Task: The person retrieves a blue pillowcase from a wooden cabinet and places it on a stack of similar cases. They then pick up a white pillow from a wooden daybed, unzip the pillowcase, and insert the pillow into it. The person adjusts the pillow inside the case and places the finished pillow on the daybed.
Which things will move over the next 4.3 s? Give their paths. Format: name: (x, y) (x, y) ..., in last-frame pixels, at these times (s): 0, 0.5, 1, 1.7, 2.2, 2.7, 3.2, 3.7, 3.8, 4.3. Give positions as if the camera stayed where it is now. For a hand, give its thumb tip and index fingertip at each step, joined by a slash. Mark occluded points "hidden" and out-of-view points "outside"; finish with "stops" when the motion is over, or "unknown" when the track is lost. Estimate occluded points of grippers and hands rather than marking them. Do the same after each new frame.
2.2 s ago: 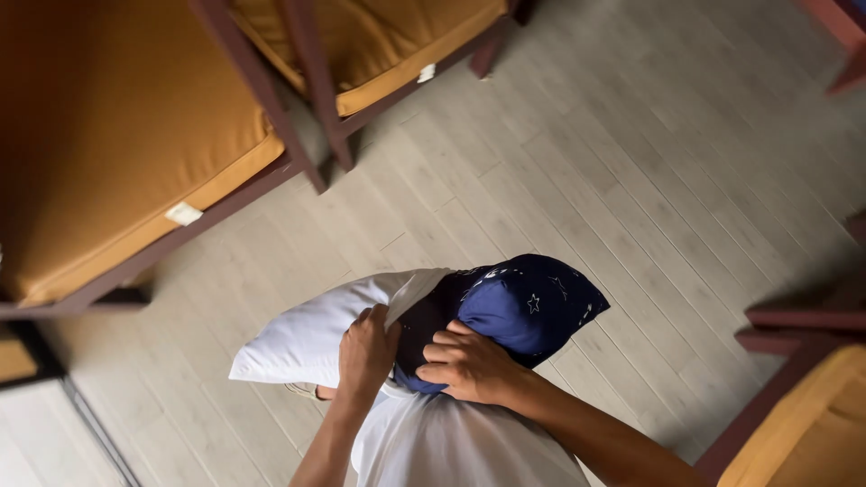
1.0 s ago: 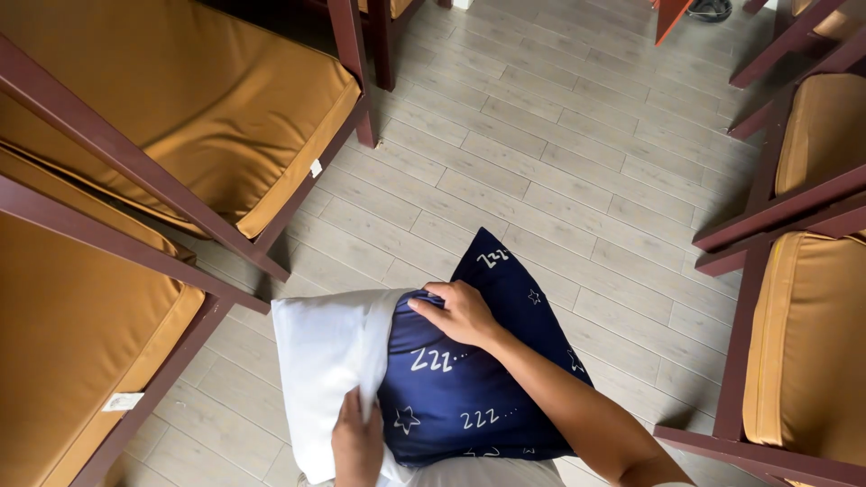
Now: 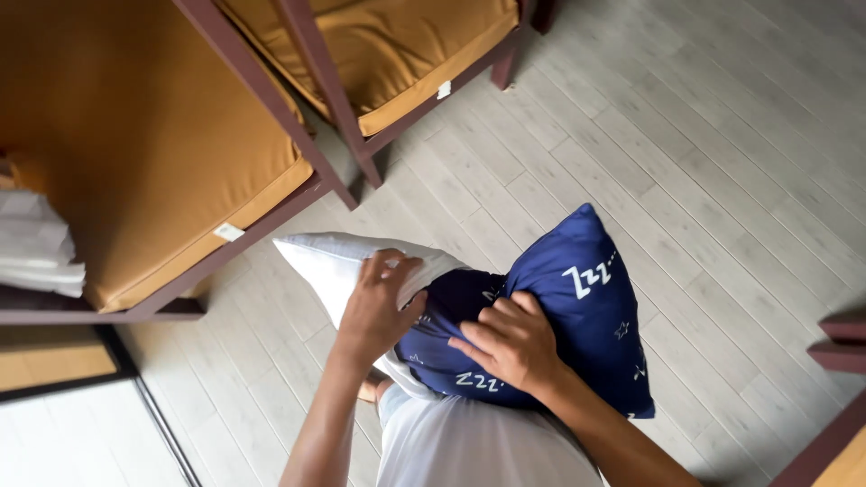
navy pillow with stars and Zzz print: (528, 325) (499, 334) (503, 353) (519, 325) (526, 323) (511, 318) (496, 320) (509, 318) (511, 309) (504, 321)
white pillowcase: (352, 277) (328, 314) (355, 297) (382, 237) (365, 302) (348, 316) (320, 340) (340, 335) (355, 339) (353, 299)
left hand: (418, 292)/(417, 264) (394, 307)/(406, 303) (414, 361)/(409, 348) (393, 315)/(386, 296) (400, 332)/(394, 320) (387, 349)/(401, 329) (387, 308)/(379, 303) (424, 344)/(431, 350) (442, 371)/(447, 376) (393, 349)/(360, 328)
right hand: (454, 339)/(471, 327) (503, 315)/(521, 316) (491, 262)/(484, 259) (496, 250)/(518, 240) (462, 331)/(476, 311) (466, 345)/(477, 323) (458, 398)/(447, 380) (472, 242)/(473, 238) (453, 232)/(450, 230) (461, 235)/(466, 240)

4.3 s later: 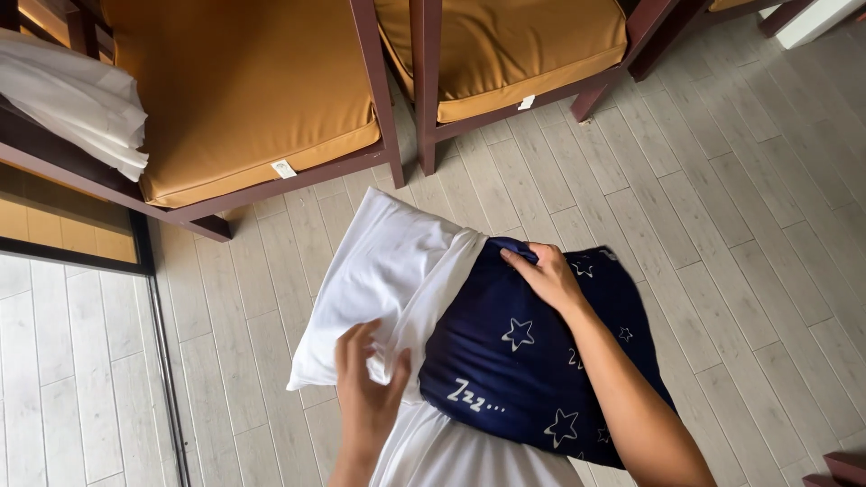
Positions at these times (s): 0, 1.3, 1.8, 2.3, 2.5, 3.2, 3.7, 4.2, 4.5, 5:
navy pillow with stars and Zzz print: (521, 352) (538, 335) (504, 336) (480, 339) (456, 362) (442, 359) (424, 367) (419, 376) (418, 361) (420, 370)
white pillowcase: (386, 291) (361, 281) (325, 337) (321, 344) (288, 382) (281, 367) (236, 374) (211, 387) (265, 349) (242, 389)
left hand: (411, 350)/(385, 320) (402, 302)/(396, 285) (374, 298)/(383, 314) (377, 397)/(380, 413) (336, 396)/(340, 403) (296, 394)/(305, 390) (301, 372)/(281, 368) (292, 365)/(266, 336) (305, 355)/(301, 334) (324, 365)/(295, 347)
right hand: (502, 255)/(504, 262) (475, 355)/(469, 330) (489, 348)/(481, 328) (405, 253)/(400, 255) (414, 298)/(415, 303) (355, 283)/(383, 286) (329, 312)/(360, 299) (331, 345)/(344, 316) (350, 358)/(358, 338) (350, 406)/(350, 386)

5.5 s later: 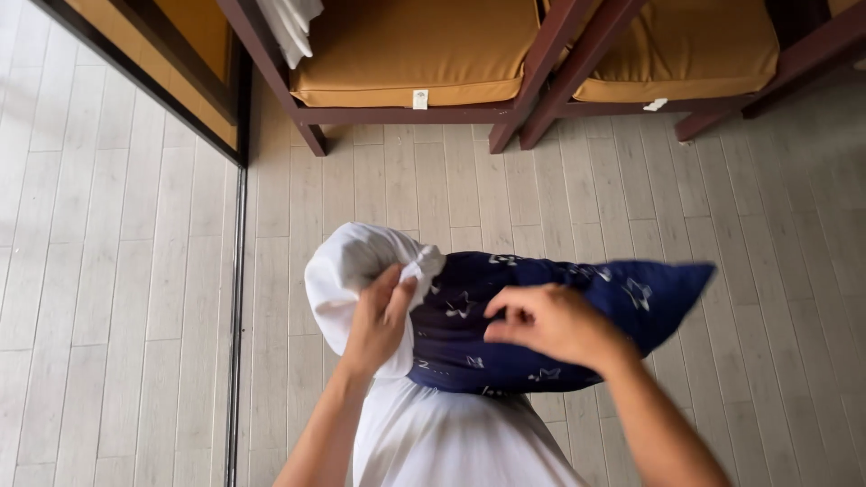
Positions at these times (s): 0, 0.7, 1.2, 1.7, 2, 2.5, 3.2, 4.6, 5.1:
navy pillow with stars and Zzz print: (528, 322) (527, 356) (532, 339) (539, 350) (545, 351) (551, 345) (552, 342) (497, 317) (528, 354)
white pillowcase: (365, 291) (392, 269) (411, 259) (415, 250) (417, 246) (408, 244) (408, 244) (376, 205) (392, 251)
left hand: (411, 281)/(415, 288) (410, 338)/(390, 302) (388, 314)/(401, 308) (417, 275)/(415, 279) (437, 274)/(423, 248) (445, 272)/(431, 246) (432, 248)/(398, 209) (408, 253)/(400, 225) (413, 282)/(401, 257)
right hand: (489, 328)/(493, 306) (492, 255)/(493, 256) (504, 281)/(527, 272) (492, 307)/(515, 295) (482, 317)/(506, 299) (484, 328)/(510, 309) (485, 341)/(511, 324) (419, 270)/(439, 247) (430, 335)/(445, 309)

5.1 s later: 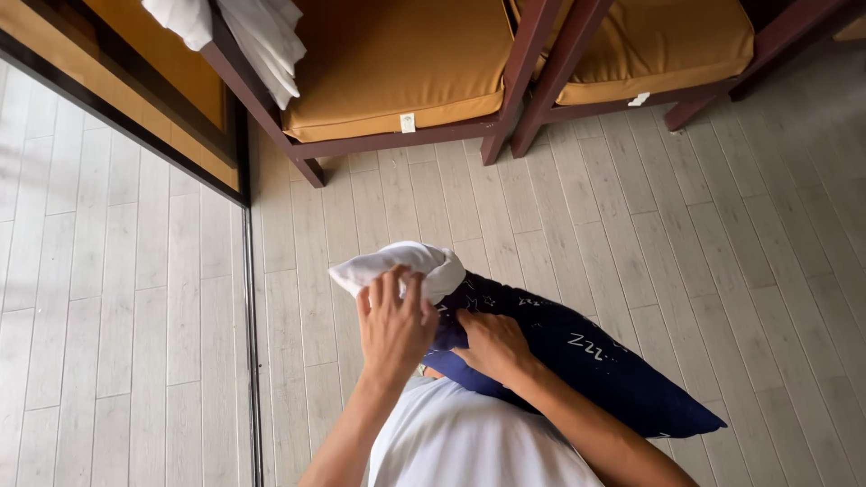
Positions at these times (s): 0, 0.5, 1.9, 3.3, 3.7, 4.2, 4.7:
navy pillow with stars and Zzz print: (548, 354) (521, 349) (687, 399) (760, 334) (805, 334) outside outside
white pillowcase: (403, 271) (392, 306) (635, 253) (840, 195) outside outside outside
left hand: (427, 298)/(412, 275) (433, 333)/(417, 329) (640, 293)/(652, 266) (788, 243)/(792, 213) outside outside outside
right hand: (450, 349)/(461, 322) (474, 253)/(474, 261) (666, 340)/(692, 360) (787, 281)/(763, 279) outside/(859, 275) outside outside

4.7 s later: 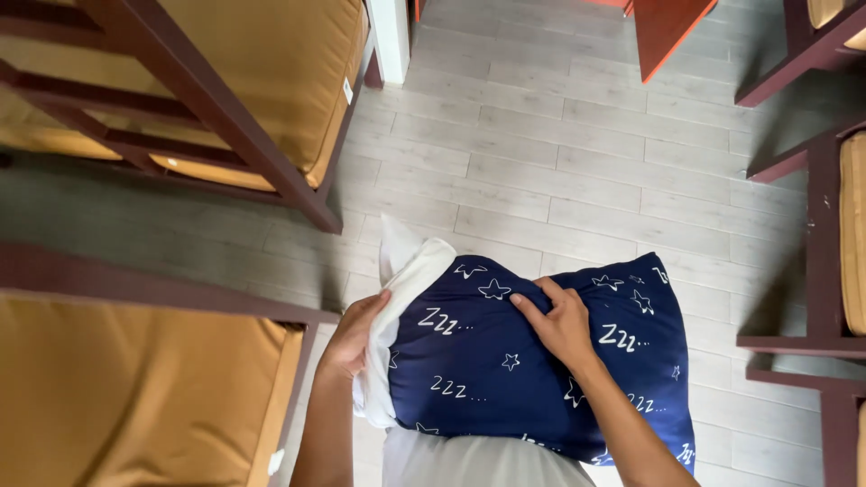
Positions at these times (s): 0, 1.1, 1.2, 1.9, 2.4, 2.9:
navy pillow with stars and Zzz print: (528, 363) (493, 160) (479, 155) (277, 113) (222, 72) (222, 72)
white pillowcase: (395, 308) (372, 228) (360, 223) (288, 216) (309, 159) (397, 118)
left hand: (403, 295)/(405, 294) (354, 159)/(355, 167) (323, 177)/(332, 180) (273, 216)/(272, 215) (321, 154)/(308, 149) (392, 132)/(384, 134)
right hand: (512, 298)/(525, 292) (468, 132)/(478, 119) (465, 113)/(476, 103) (283, 151)/(280, 147) (340, 146)/(321, 142) (391, 95)/(385, 110)

